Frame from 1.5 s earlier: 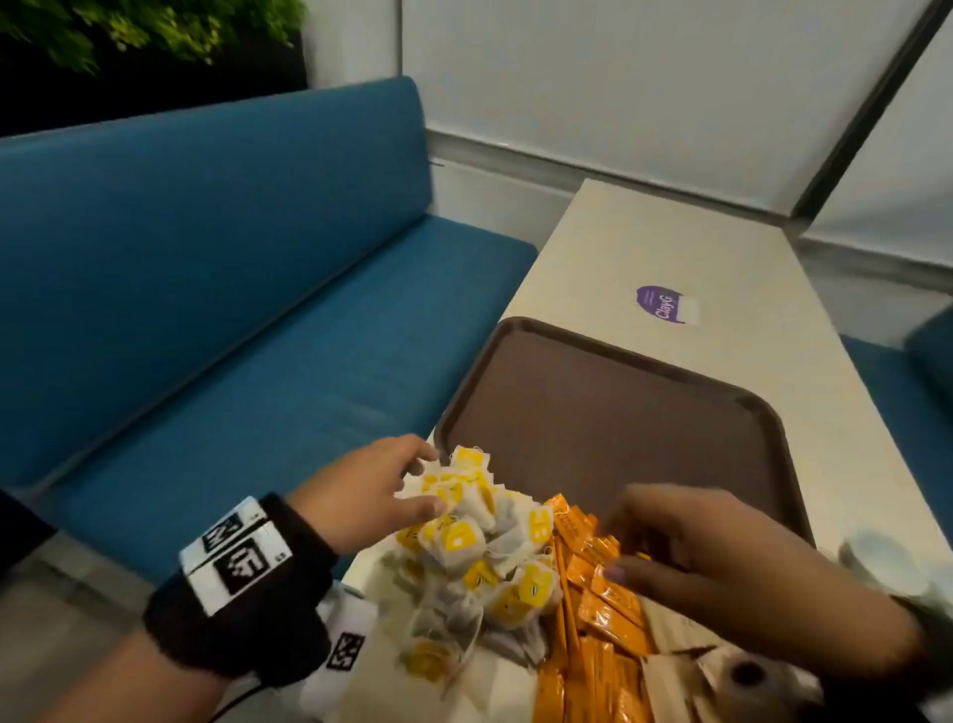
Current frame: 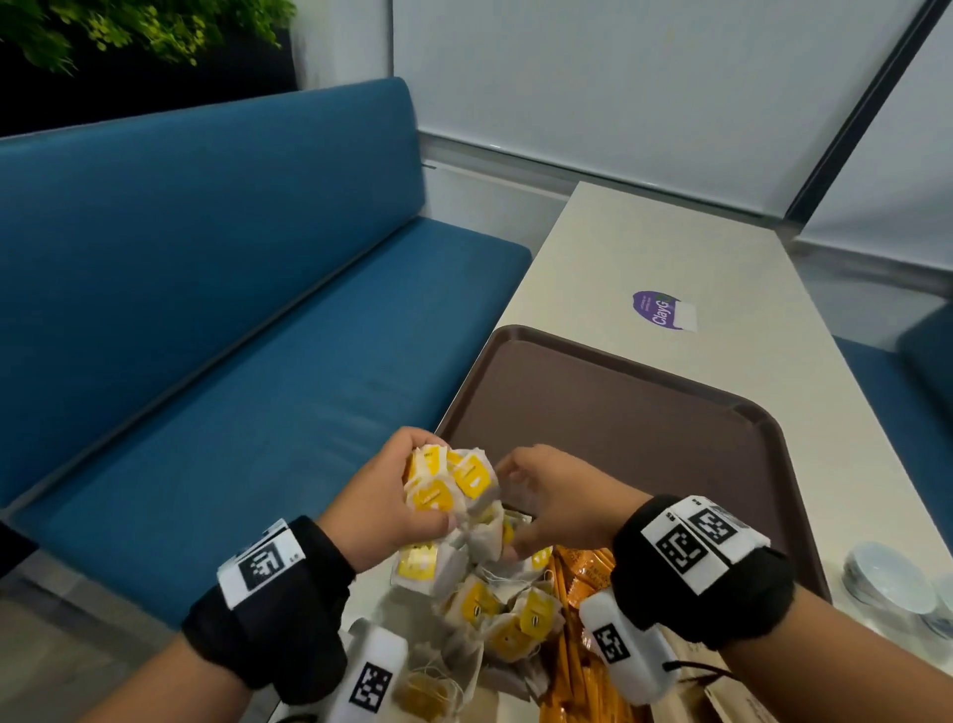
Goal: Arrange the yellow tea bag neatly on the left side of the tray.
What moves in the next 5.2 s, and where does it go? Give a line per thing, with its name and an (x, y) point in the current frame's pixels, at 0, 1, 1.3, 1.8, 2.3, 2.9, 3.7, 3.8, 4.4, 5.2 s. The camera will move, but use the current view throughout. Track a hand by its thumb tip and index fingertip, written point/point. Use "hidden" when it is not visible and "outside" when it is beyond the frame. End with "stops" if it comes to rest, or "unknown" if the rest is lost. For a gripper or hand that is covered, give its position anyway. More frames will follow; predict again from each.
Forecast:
bunch of yellow tea bags: (448, 482) (532, 460) (513, 466) (490, 459) (479, 444) (481, 433) (485, 433) (487, 432) (470, 428) (476, 432)
yellow-tagged tea bag: hidden hidden (535, 415) (524, 417) (566, 321) (518, 337) (516, 310) (516, 310) (516, 310) hidden
yellow-tagged tea bag: hidden hidden hidden hidden (488, 399) (489, 393) (496, 382) (505, 383) (527, 334) (511, 336)
left hand: (462, 526)/(451, 455) (549, 463)/(540, 438) (529, 462)/(526, 418) (501, 446)/(504, 406) (490, 437)/(502, 407) (491, 439)/(506, 410) (502, 425)/(509, 388) (500, 421)/(510, 386) (481, 420)/(492, 391) (487, 427)/(499, 394)
right hand: (500, 550)/(487, 471) (518, 504)/(524, 443) (534, 441)/(522, 390) (522, 411)/(518, 401) (575, 301)/(579, 304) (527, 329)/(526, 329) (490, 385)/(475, 368) (500, 391)/(479, 370) (539, 334)/(532, 328) (526, 332)/(526, 315)

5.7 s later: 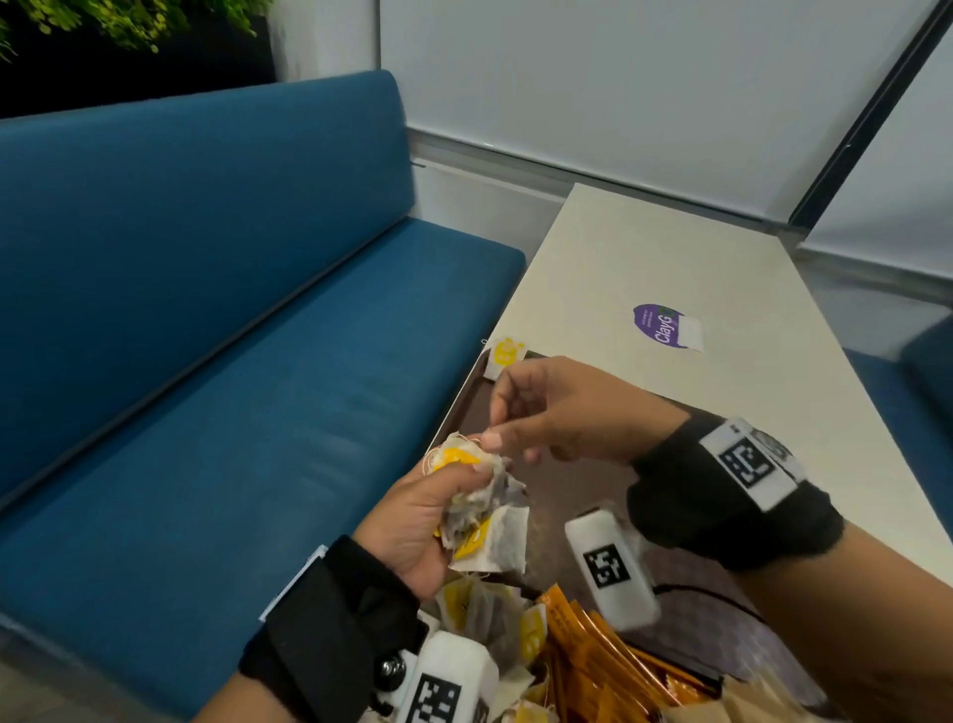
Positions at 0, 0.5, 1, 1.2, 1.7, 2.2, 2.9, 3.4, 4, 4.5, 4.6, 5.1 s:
bunch of yellow tea bags: (476, 507) (459, 484) (440, 504) (434, 499) (444, 504) (469, 510) (474, 547) (459, 508) (460, 508) (471, 540) (474, 545) (463, 568)
yellow-tagged tea bag: (490, 540) (520, 535) (530, 384) (519, 363) (500, 367) (500, 362) (500, 362) hidden hidden hidden hidden hidden
yellow-tagged tea bag: hidden hidden hidden hidden hidden hidden (479, 466) (500, 369) (492, 377) stops
yellow-tagged tea bag: hidden hidden hidden hidden hidden hidden hidden (440, 486) (443, 485) (457, 508) (457, 514) (469, 523)
left hand: (500, 480)/(512, 439) (473, 453)/(469, 427) (454, 472)/(451, 447) (448, 470)/(447, 446) (458, 488)/(466, 449) (481, 474)/(493, 458) (521, 545)/(509, 484) (480, 504)/(484, 464) (481, 502)/(488, 464) (425, 442)/(504, 474) (429, 444)/(509, 477) (454, 463)/(516, 493)
right hand: (475, 441)/(495, 423) (508, 536)/(516, 480) (535, 391)/(539, 391) (529, 368)/(531, 366) (504, 362)/(511, 352) (479, 418)/(476, 397) (492, 462)/(502, 452) (514, 368)/(520, 360) (497, 370)/(504, 368) (459, 484)/(479, 453) (457, 521)/(473, 476) (469, 542)/(461, 493)

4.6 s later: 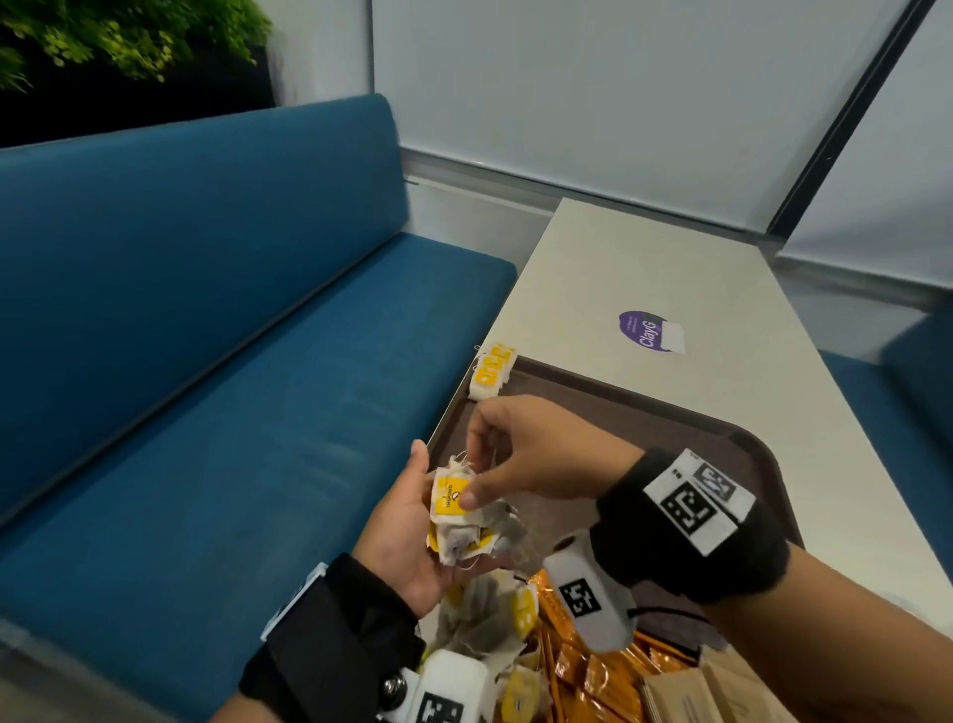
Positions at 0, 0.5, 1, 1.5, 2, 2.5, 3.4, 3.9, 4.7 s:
bunch of yellow tea bags: (469, 526) (460, 545) (445, 513) (439, 507) (450, 504) (485, 539) (443, 512) (445, 505) (480, 541)
yellow-tagged tea bag: (453, 496) (464, 504) (486, 389) (482, 385) (482, 388) (482, 388) hidden hidden hidden
yellow-tagged tea bag: hidden hidden hidden hidden hidden (467, 499) (487, 389) (478, 396) (479, 399)
left hand: (427, 436)/(500, 464) (449, 451)/(506, 477) (456, 484)/(464, 475) (448, 480)/(457, 467) (460, 474)/(469, 456) (502, 520)/(497, 476) (457, 485)/(461, 463) (457, 478)/(465, 458) (501, 517)/(505, 483)
right hand: (454, 503)/(467, 463) (464, 522)/(457, 479) (493, 384)/(499, 393) (489, 385)/(491, 378) (498, 379)/(505, 370) (456, 483)/(476, 481) (503, 380)/(506, 385) (488, 389)/(491, 397) (472, 461)/(490, 485)

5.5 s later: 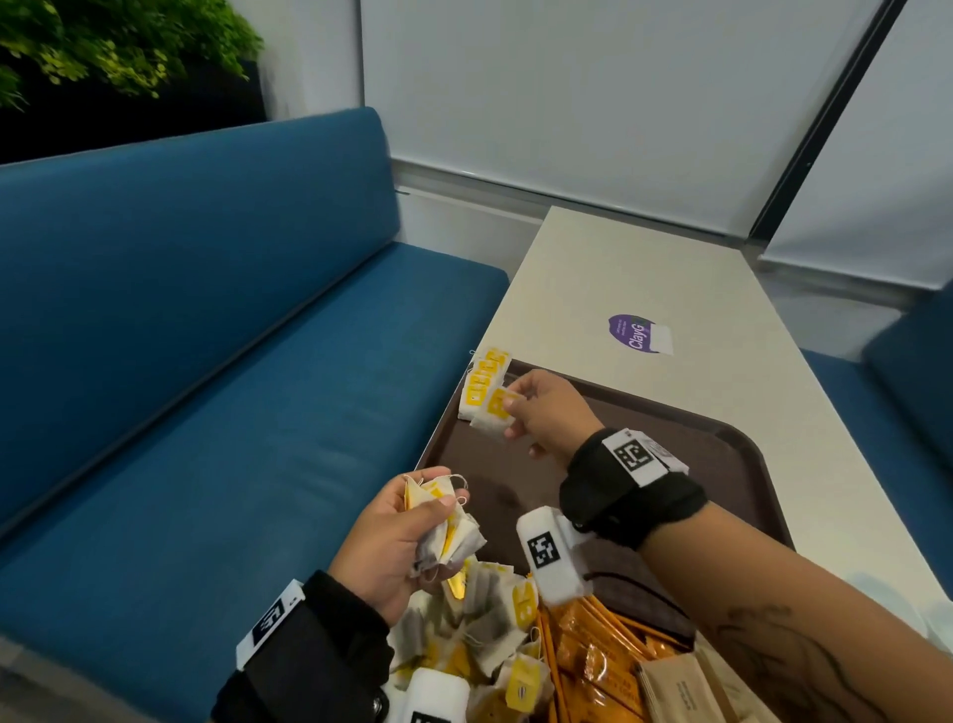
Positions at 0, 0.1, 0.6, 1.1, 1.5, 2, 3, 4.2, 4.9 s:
bunch of yellow tea bags: (442, 525) (440, 522) (431, 513) (445, 513) (463, 523) (477, 518) (423, 508) (453, 513) (428, 517)
yellow-tagged tea bag: (496, 408) (486, 406) (469, 410) (468, 408) (472, 410) (472, 410) hidden hidden hidden
yellow-tagged tea bag: hidden hidden hidden hidden (456, 493) (480, 481) (473, 423) (464, 418) (464, 418)
yellow-tagged tea bag: hidden hidden hidden hidden hidden hidden (430, 477) (466, 479) (481, 406)
left hand: (455, 497)/(456, 472) (452, 494)/(455, 470) (440, 487)/(445, 466) (455, 489)/(452, 458) (479, 504)/(476, 461) (490, 494)/(492, 492) (432, 489)/(437, 482) (469, 486)/(468, 470) (444, 490)/(442, 472)
right hand: (507, 396)/(504, 397) (495, 394)/(497, 394) (476, 394)/(480, 390) (465, 407)/(478, 408) (462, 483)/(471, 487) (482, 464)/(493, 470) (475, 403)/(478, 404) (462, 463)/(469, 463) (490, 391)/(493, 396)

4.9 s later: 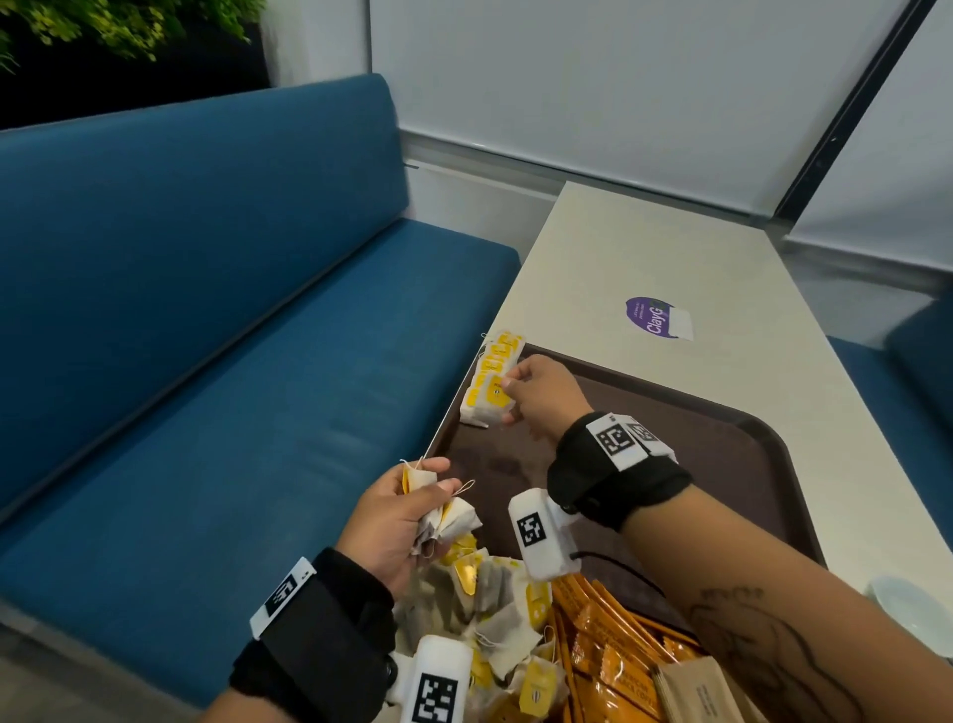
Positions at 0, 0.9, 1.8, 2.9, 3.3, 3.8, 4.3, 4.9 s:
bunch of yellow tea bags: (439, 510) (441, 492) (439, 491) (417, 480) (410, 491) (431, 499) (465, 505) hidden
yellow-tagged tea bag: (496, 395) (474, 416) (474, 416) (474, 416) hidden hidden hidden hidden
yellow-tagged tea bag: hidden (463, 499) (506, 437) (491, 399) (468, 427) (472, 422) (472, 422) hidden
yellow-tagged tea bag: hidden hidden hidden hidden hidden hidden (467, 480) (456, 441)
left hand: (456, 482)/(454, 463) (456, 482)/(452, 449) (466, 457)/(466, 442) (440, 462)/(439, 440) (429, 465)/(434, 446) (450, 467)/(459, 452) (502, 493)/(499, 453) (459, 465)/(469, 462)
right hand: (505, 378)/(508, 383) (495, 377)/(505, 384) (509, 447)/(515, 443) (498, 394)/(501, 390) (480, 423)/(479, 431) (482, 403)/(488, 406) (469, 473)/(478, 475) (472, 421)/(479, 425)

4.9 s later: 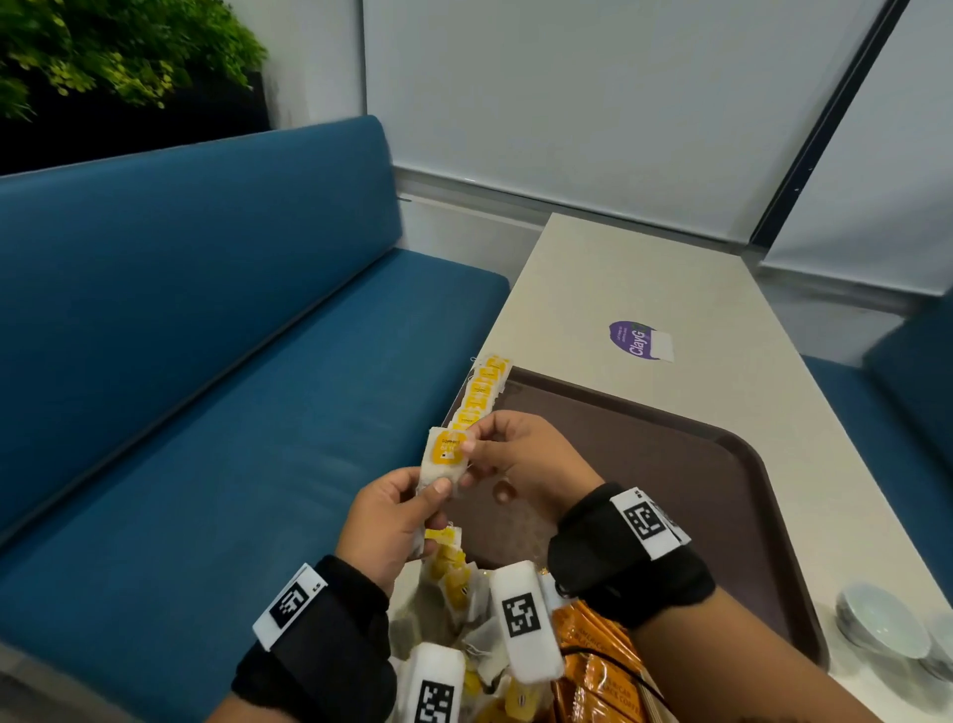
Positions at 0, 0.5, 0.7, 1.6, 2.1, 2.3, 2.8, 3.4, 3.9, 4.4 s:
yellow-tagged tea bag: (444, 458) (456, 456) (456, 454) (460, 445) hidden hidden hidden hidden hidden hidden
yellow-tagged tea bag: hidden (399, 544) (397, 545) (430, 499) (457, 477) (461, 494) (473, 441) (452, 468) stops
left hand: (447, 480)/(456, 477) (420, 493)/(416, 470) (415, 498)/(414, 473) (407, 438)/(451, 439) (438, 485)/(449, 461) (445, 495)/(454, 465) (417, 508)/(418, 472) (424, 524)/(419, 486) (441, 580)/(427, 509) outside/(437, 579)
right hand: (459, 438)/(465, 442) (469, 443)/(463, 452) (470, 448)/(469, 469) (425, 504)/(430, 505) (461, 485)/(448, 447) (465, 499)/(457, 479) (476, 426)/(482, 426) (457, 455)/(462, 461) (477, 556)/(473, 490) outside/(441, 596)

